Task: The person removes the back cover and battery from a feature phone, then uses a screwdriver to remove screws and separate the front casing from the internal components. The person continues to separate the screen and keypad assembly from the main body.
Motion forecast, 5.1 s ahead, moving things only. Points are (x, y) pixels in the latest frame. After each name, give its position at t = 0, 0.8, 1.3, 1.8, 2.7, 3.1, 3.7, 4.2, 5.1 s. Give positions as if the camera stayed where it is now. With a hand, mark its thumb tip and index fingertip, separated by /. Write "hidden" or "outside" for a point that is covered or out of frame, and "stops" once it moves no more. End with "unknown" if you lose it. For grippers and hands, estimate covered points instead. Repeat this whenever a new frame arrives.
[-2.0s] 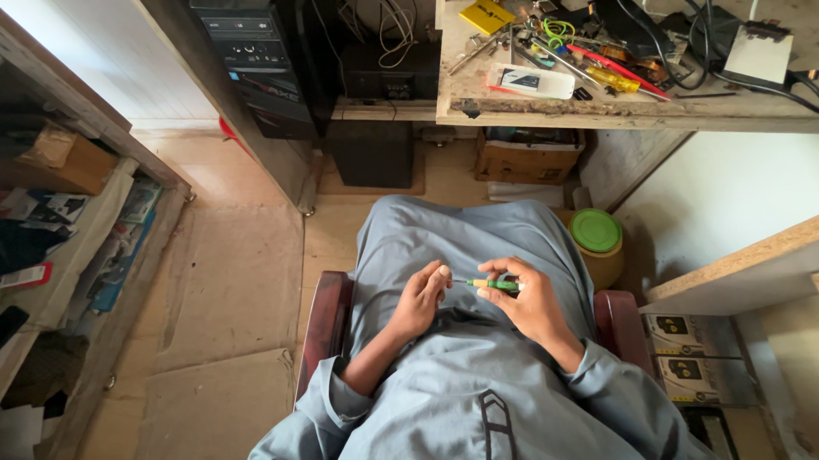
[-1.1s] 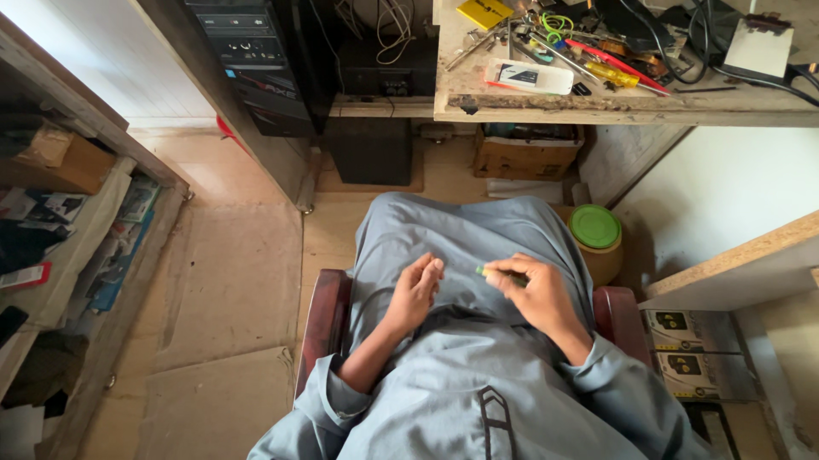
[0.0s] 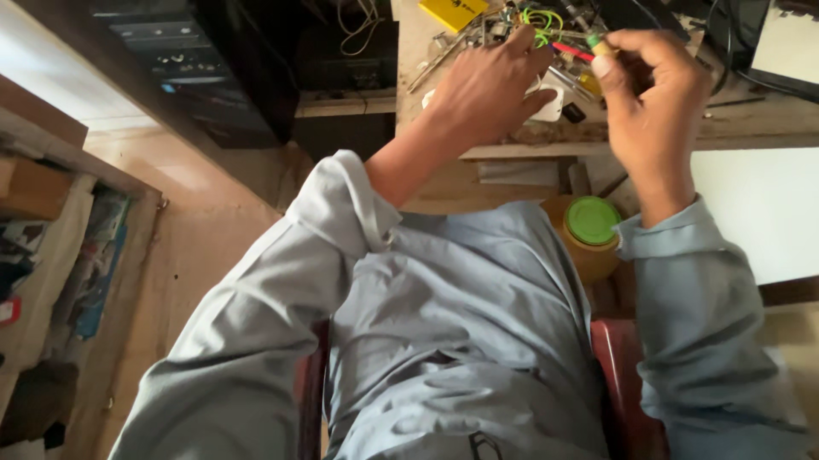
green-handled screwdriver: (603, 50) (604, 88) (599, 114) (614, 116) (603, 133) (603, 119) (574, 79) (564, 116) (575, 135)
black feature phone body: hidden (482, 74) (525, 85) (537, 118) (527, 136) (518, 136) (481, 122) (469, 133) (497, 107)
left hand: (551, 96)/(541, 62) (442, 4)/(489, 17) (478, 51)/(506, 32) (498, 122)/(496, 116) (500, 208)/(499, 203) (481, 51)/(481, 74) (490, 78)/(538, 90) (449, 66)/(508, 92) (506, 95)/(514, 100)
right hand: (602, 59)/(613, 49) (560, 92)/(571, 97) (551, 106)/(562, 120) (567, 110)/(587, 118) (561, 128)/(576, 122) (552, 123)/(567, 122) (586, 65)/(559, 69) (572, 124)/(586, 117) (588, 129)/(593, 139)

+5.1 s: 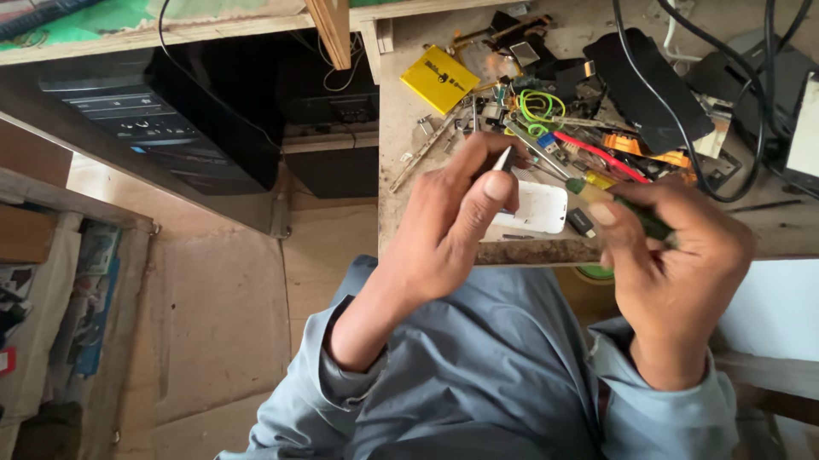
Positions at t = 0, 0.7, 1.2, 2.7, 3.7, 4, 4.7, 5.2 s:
green-handled screwdriver: (594, 195) (591, 186) (586, 186) (591, 185) (603, 180) (604, 183) (606, 177) (603, 175)
black feature phone body: (493, 179) (496, 178) (489, 175) (489, 174) (501, 166) (507, 165) (498, 182) (484, 186)
left hand: (502, 176)/(514, 159) (516, 172)/(522, 155) (508, 174)/(517, 156) (507, 182)/(515, 152) (519, 170)/(530, 153) (523, 169)/(532, 153) (505, 149)/(538, 148) (480, 126)/(535, 147)
right hand: (611, 192)/(618, 200) (599, 176)/(596, 190) (581, 184)/(591, 195) (587, 182)/(603, 184) (606, 185)/(615, 163) (613, 185)/(616, 170) (603, 183)/(620, 170) (608, 173)/(615, 167)

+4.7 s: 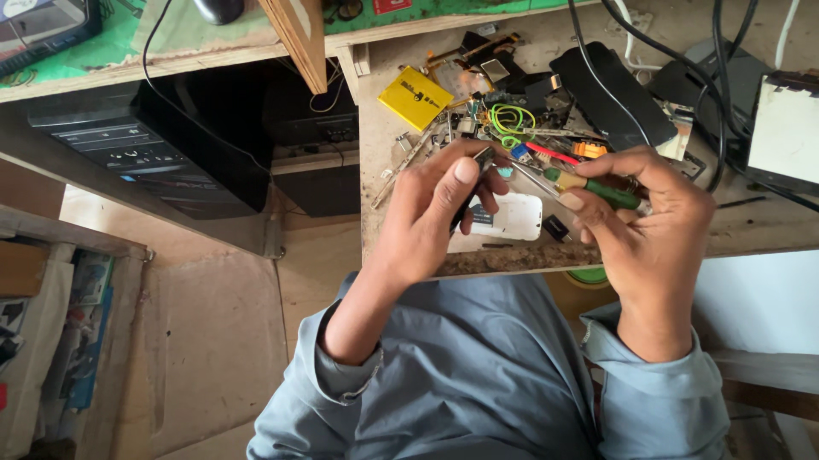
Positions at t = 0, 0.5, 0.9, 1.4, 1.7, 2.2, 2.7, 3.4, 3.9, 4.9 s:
green-handled screwdriver: (571, 181) (568, 180) (567, 182) (564, 186) (563, 196) (600, 180) (563, 188) (566, 209) (556, 213) (551, 214)
black feature phone body: (468, 192) (457, 196) (454, 202) (447, 197) (437, 192) (461, 212) (465, 211) (478, 199) stops
left hand: (471, 160)/(506, 158) (447, 140)/(503, 157) (437, 131)/(505, 155) (425, 123)/(500, 155) (415, 115)/(495, 148) (465, 141)/(524, 166) (466, 149)/(519, 154) (504, 197)/(504, 173) (492, 204)/(496, 189) (489, 204)/(495, 186)
right hand: (568, 186)/(584, 174) (572, 177)/(579, 171) (571, 178)/(575, 181) (573, 182)/(576, 186) (572, 195)/(576, 193) (613, 180)/(622, 172) (576, 186)/(583, 181) (558, 199)/(586, 200) (544, 200)/(570, 204) (544, 198)/(560, 207)

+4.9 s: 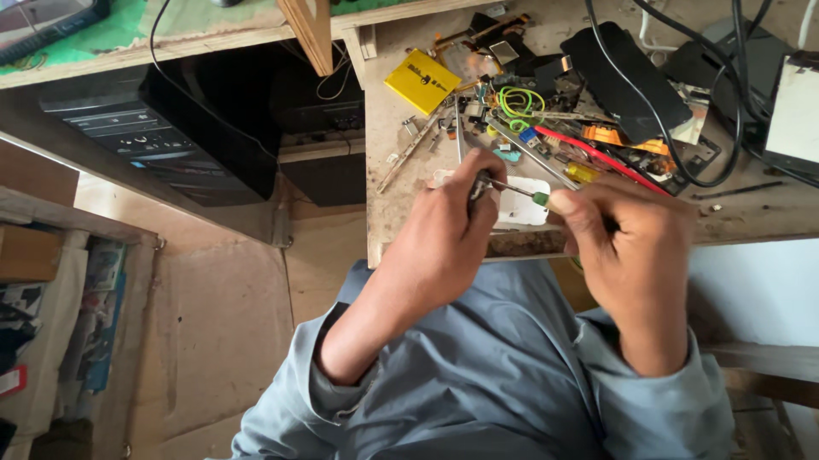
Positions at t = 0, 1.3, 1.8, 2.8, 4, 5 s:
green-handled screwdriver: (558, 204) (556, 211) (559, 209) (555, 199) (563, 179) (581, 154)
black feature phone body: (476, 190) (476, 191) (473, 190) (468, 188) (489, 187) (467, 162)
left hand: (494, 195)/(500, 176) (489, 197)/(499, 174) (487, 199)/(497, 175) (485, 191)/(493, 172) (503, 208)/(501, 130) (484, 152)/(489, 107)
right hand: (551, 188)/(568, 197) (544, 203)/(571, 205) (577, 190)/(607, 177) (559, 204)/(576, 174) (569, 178)/(578, 171) (578, 163)/(595, 158)

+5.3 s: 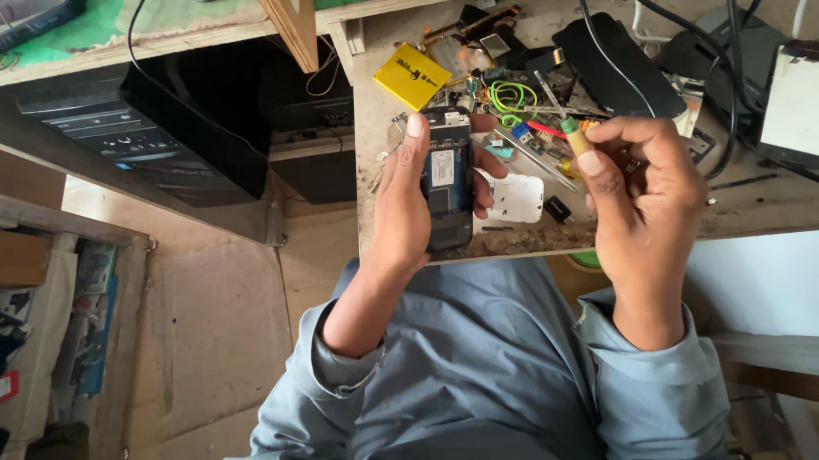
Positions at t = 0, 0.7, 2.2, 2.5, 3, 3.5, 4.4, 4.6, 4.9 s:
green-handled screwdriver: (580, 143) (593, 179) (542, 196) (547, 196) stops
black feature phone body: (447, 179) (442, 181) (459, 174) stops
left hand: (409, 115)/(490, 119) (389, 124)/(485, 144) (435, 153)/(483, 142) (443, 153)/(489, 153) (438, 144)/(487, 152) (440, 143)/(489, 151) (436, 140)/(491, 146) stops
right hand: (584, 146)/(595, 146) (615, 176)/(627, 179) (547, 200)/(565, 182) (539, 189)/(571, 186) (536, 194)/(569, 188) (536, 200)/(568, 188) (551, 192)/(574, 154) (554, 191)/(580, 136) (554, 189)/(574, 154)

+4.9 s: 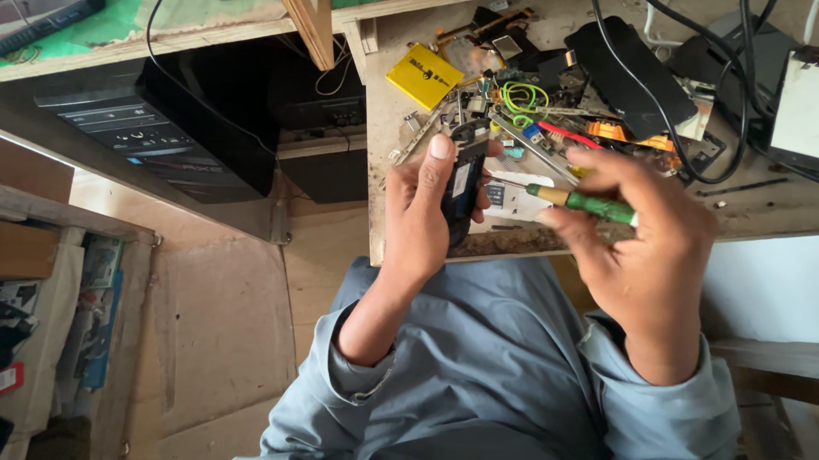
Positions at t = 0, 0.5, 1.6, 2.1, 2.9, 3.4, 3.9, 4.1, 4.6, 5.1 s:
black feature phone body: (463, 179) (460, 179) (437, 179) (439, 181) (440, 185) (440, 190) (437, 190) stops
left hand: (438, 142)/(493, 149) (432, 139)/(491, 146) (390, 122)/(476, 138) (392, 124)/(471, 137) (394, 122)/(483, 144) (393, 130)/(483, 148) (393, 127)/(477, 143) stops
right hand: (557, 192)/(577, 157) (554, 196)/(576, 154) (556, 198)/(578, 176) (557, 195)/(571, 181) (567, 201)/(575, 189) (567, 199)/(575, 188) (562, 195)/(570, 189) (561, 195)/(566, 187) (551, 192)/(562, 183) (539, 208)/(560, 186)

